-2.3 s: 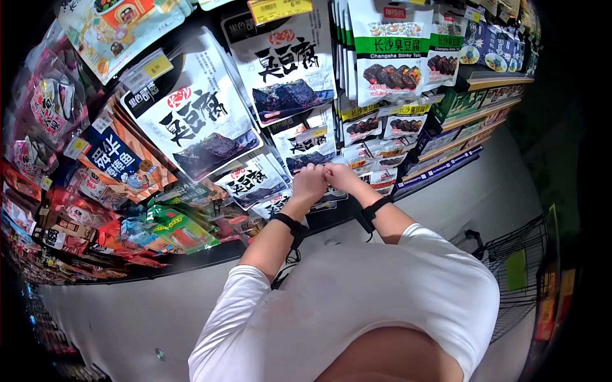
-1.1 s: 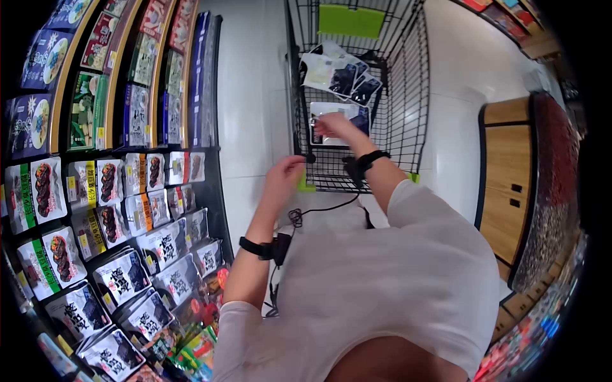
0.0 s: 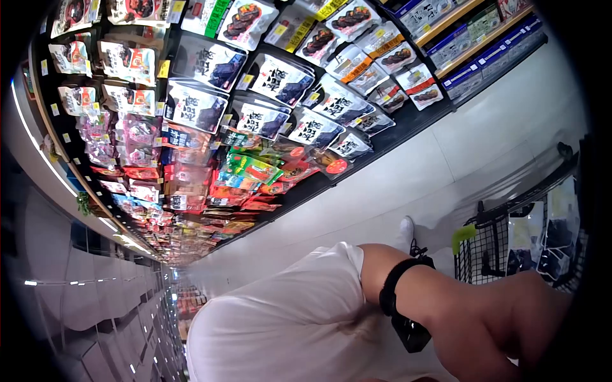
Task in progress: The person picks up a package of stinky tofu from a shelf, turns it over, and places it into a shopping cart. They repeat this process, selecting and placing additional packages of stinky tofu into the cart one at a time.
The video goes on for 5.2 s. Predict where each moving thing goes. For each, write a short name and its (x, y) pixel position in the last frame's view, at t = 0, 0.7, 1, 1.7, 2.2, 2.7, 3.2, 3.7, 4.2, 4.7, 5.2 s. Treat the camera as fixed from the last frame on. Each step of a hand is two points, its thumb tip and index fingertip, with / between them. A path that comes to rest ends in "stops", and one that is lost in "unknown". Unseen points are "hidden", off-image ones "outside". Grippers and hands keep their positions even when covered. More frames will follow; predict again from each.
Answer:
white and black stinky tofu package: (526, 241) (449, 231) (262, 197) (240, 157) (205, 97) (194, 76) (201, 72) (203, 62) (210, 65) stops
black wire shopping cart with green trim: (526, 234) (526, 234) (526, 234) (526, 234) (526, 234) (526, 234) (526, 234) (526, 234) (526, 234) (526, 234) (534, 294)
right hand: (520, 266)/(518, 263) (525, 311)/(533, 301) (295, 279)/(290, 287) (236, 164)/(230, 133) (206, 89)/(197, 75) (193, 68)/(185, 56) (201, 62)/(194, 51) (207, 57)/(197, 46) (229, 93)/(222, 83) (385, 165)/(404, 151) (480, 229)/(508, 227)

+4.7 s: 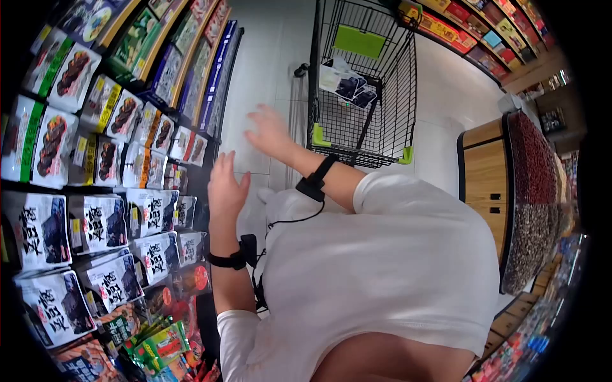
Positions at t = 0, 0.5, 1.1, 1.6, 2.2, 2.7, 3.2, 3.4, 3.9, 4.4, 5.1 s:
white and black stinky tofu package: (338, 82) (338, 82) (338, 82) (338, 82) (336, 126) (341, 77) (196, 127) (167, 183) (125, 227) (101, 229) (102, 225)
black wire shopping cart with green trim: (363, 91) (373, 84) (382, 85) (380, 95) (369, 93) (309, 52) stops
left hand: (245, 172)/(230, 151) (319, 131)/(314, 113) (354, 82)/(358, 78) (360, 113)/(352, 107) (349, 107)/(347, 106) (322, 66)/(327, 71) (181, 149)/(175, 134) (155, 210)/(149, 196) (108, 242)/(108, 242) (94, 243)/(96, 247) (90, 235)/(90, 243)
right hand: (248, 132)/(250, 110) (318, 121)/(325, 102) (367, 147)/(365, 148) (368, 104)/(365, 109) (342, 129)/(339, 132) (369, 78)/(360, 70) (233, 76)/(214, 61) (147, 147)/(142, 149) (104, 208)/(109, 208) (85, 211)/(94, 211) (79, 210)/(83, 206)

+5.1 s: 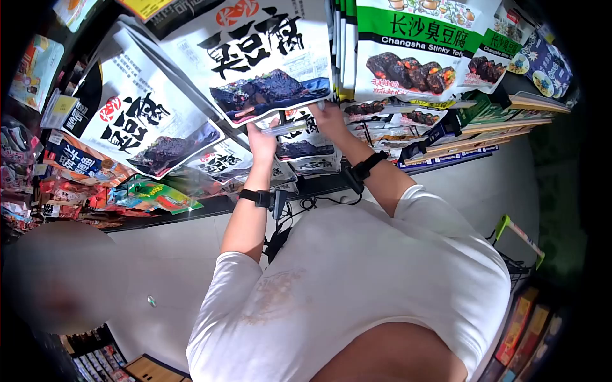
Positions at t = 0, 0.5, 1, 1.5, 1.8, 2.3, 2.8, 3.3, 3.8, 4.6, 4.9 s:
white and black stinky tofu package: hidden hidden (440, 277) (440, 277) (440, 277) (442, 277) (468, 300) (488, 282) (350, 208) (258, 92) (261, 84)
black wire shopping cart with green trim: (514, 265) (514, 265) (514, 265) (500, 330) (492, 312) (482, 298) (484, 302) (475, 284) stops
left hand: (275, 118)/(263, 116) (314, 176)/(305, 175) (422, 226)/(422, 222) (479, 292)/(481, 291) (468, 296)/(468, 293) (468, 293)/(469, 293) (470, 294)/(470, 293) (517, 248)/(514, 263) (311, 175)/(318, 157) (191, 61)/(193, 57) (184, 59)/(180, 67)
right hand: (308, 102)/(310, 99) (340, 154)/(346, 149) (434, 219)/(430, 220) (492, 295)/(491, 293) (447, 297)/(446, 297) (442, 287)/(439, 286) (472, 310)/(468, 310) (482, 315)/(489, 309) (400, 266)/(393, 259) (331, 71)/(317, 12) (333, 61)/(321, 8)

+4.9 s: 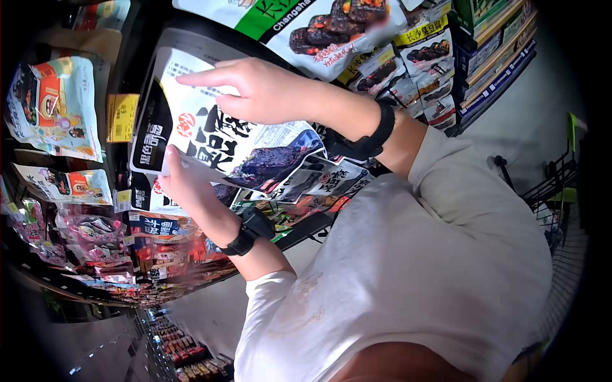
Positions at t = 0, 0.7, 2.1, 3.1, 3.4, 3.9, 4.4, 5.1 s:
white and black stinky tofu package: (220, 129) (217, 110) (222, 104) stops
white and black stinky tofu package: (544, 230) (544, 230) (544, 230) (547, 230) (545, 234) hidden (536, 304) (395, 258)
black wire shopping cart with green trim: (559, 215) (559, 215) (559, 215) (568, 245) (568, 231) (572, 232) (578, 216) (578, 216)
left hand: (167, 144)/(174, 146) (171, 120)/(173, 121) (410, 174)/(406, 143) (561, 252)/(562, 247) (557, 255)/(556, 250) (563, 248)/(561, 244) (525, 317)/(545, 284) (371, 278)/(370, 259)
right hand: (224, 93)/(184, 78) (214, 70)/(191, 59) (401, 189)/(400, 180) (547, 244)/(545, 249) (540, 247)/(541, 242) (574, 246)/(574, 242) (510, 343)/(516, 339) (424, 243)/(414, 234)

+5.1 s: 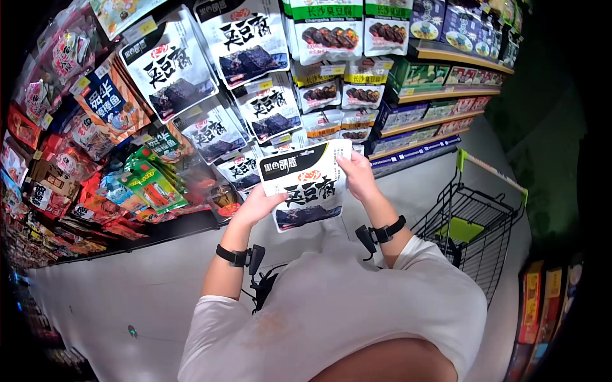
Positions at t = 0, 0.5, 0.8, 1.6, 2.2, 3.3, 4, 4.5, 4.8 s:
white and black stinky tofu package: (306, 186) (297, 115) (283, 105) (267, 107) stops
white and black stinky tofu package: (436, 272) (436, 272) (436, 272) (436, 272) (436, 272) (436, 272) (430, 269) (424, 270) (456, 277)
black wire shopping cart with green trim: (464, 239) (464, 239) (464, 239) (464, 239) (464, 239) (464, 239) (458, 265) (455, 261) (455, 261)
left hand: (285, 192)/(287, 177) (256, 94)/(248, 96) (254, 93)/(252, 91) (276, 104)/(270, 88) (281, 116)/(276, 107) (363, 182)/(366, 171) (458, 259)/(457, 257) (457, 256)/(457, 255) (461, 258)/(458, 256)
right hand: (338, 154)/(331, 150) (316, 99)/(313, 99) (294, 88)/(292, 91) (282, 82)/(281, 88) (289, 89)/(292, 83) (433, 222)/(429, 221) (453, 285)/(451, 287) (439, 283)/(438, 287) (467, 274)/(466, 271)

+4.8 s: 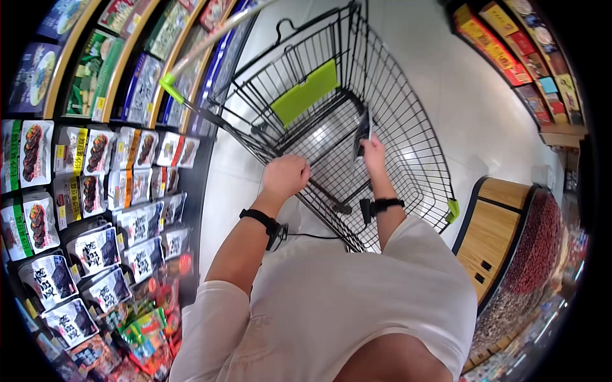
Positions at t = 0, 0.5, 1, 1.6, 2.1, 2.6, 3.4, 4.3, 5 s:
white and black stinky tofu package: (364, 134) (159, 310) (151, 352) (109, 300) (87, 259) (90, 258) (86, 263) (89, 255) (90, 262)
black wire shopping cart with green trim: (335, 134) (329, 105) (329, 105) (329, 105) (329, 105) (329, 105) (329, 105) (329, 105) hidden
left hand: (308, 165)/(303, 166) (135, 323)/(142, 293) (149, 355)/(141, 343) (113, 304)/(113, 299) (93, 272)/(83, 268) (96, 272)/(85, 276) (91, 269)/(82, 268) (87, 256)/(76, 256) (108, 267)/(100, 262)
right hand: (360, 141)/(359, 135) (229, 338)/(226, 336) (151, 329)/(132, 310) (101, 283)/(101, 279) (84, 247)/(82, 246) (83, 246)/(83, 245) (77, 252)/(81, 250) (75, 245)/(77, 239) (98, 240)/(95, 235)

